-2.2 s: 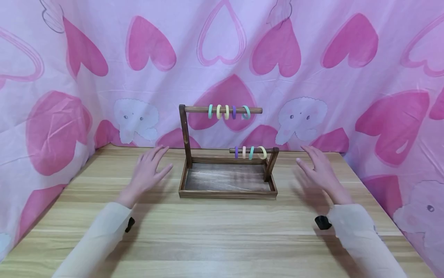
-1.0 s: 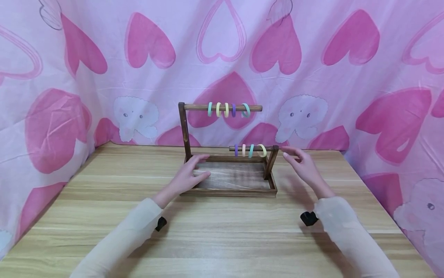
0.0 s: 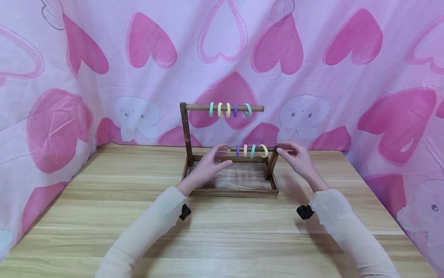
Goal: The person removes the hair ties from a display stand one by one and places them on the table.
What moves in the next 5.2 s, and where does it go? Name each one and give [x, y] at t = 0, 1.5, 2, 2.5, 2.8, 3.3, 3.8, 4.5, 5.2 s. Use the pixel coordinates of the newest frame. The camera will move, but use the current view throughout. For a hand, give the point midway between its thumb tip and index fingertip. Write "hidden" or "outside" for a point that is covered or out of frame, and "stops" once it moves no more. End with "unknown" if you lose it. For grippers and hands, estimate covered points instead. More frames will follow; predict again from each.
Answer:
purple hair tie: [238, 151] [238, 149] [233, 148] [227, 150] [223, 151] [214, 155] [208, 160] [201, 167] [192, 180]
left hand: [231, 152] [241, 149] [237, 150] [231, 151] [226, 151] [217, 157] [210, 161] [204, 167] [195, 182]

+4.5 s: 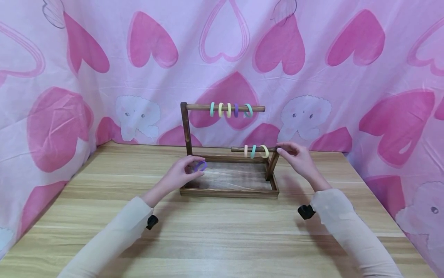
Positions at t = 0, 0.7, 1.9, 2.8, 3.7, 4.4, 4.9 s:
purple hair tie: [201, 167] [192, 180] [174, 194] [161, 201] [153, 203] hidden hidden
left hand: [204, 168] [195, 182] [179, 197] [165, 205] [156, 206] [173, 194] [194, 189]

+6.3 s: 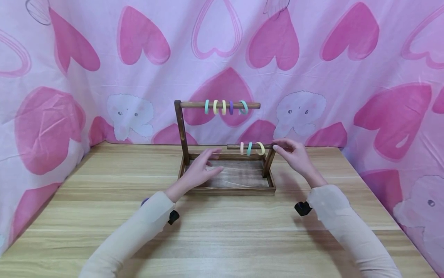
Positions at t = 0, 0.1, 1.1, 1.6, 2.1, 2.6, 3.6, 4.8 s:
peach hair tie: [241, 148] [241, 148] [241, 148] [241, 148] [242, 146] [240, 146] [233, 145] [222, 148]
left hand: [223, 159] [224, 157] [240, 145] [246, 143] [246, 145] [245, 146] [236, 145] [225, 148]

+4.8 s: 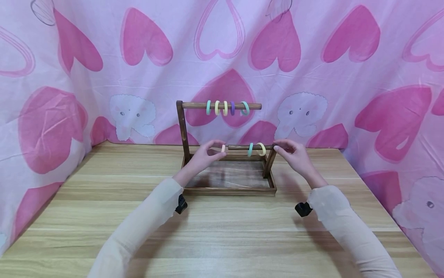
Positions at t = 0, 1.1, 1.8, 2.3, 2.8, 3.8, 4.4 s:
peach hair tie: [223, 148] [217, 164] [208, 179] [201, 189] [195, 199] [175, 206] [170, 207]
left hand: [226, 149] [221, 163] [212, 181] [205, 192] [198, 201] [180, 211] [174, 210]

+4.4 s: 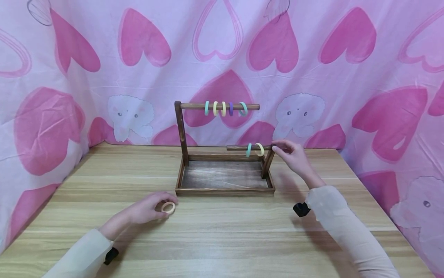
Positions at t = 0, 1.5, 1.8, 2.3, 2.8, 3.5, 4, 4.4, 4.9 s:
left hand: [173, 211] [209, 177] [216, 172] [225, 158] [234, 153] [249, 147] [252, 148] stops

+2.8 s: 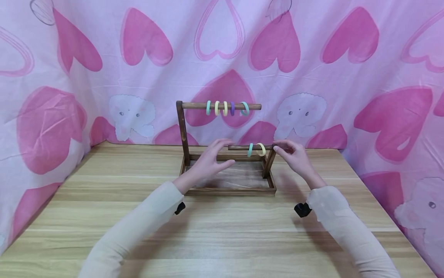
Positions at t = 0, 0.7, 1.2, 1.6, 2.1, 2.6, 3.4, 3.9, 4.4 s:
mint green hair tie: [250, 150] [250, 150] [250, 150] [250, 149] [250, 148] [248, 148] [241, 148] [234, 148] [227, 148]
left hand: [236, 152] [250, 147] [253, 148] [254, 149] [255, 150] [252, 150] [245, 151] [238, 150] [232, 150]

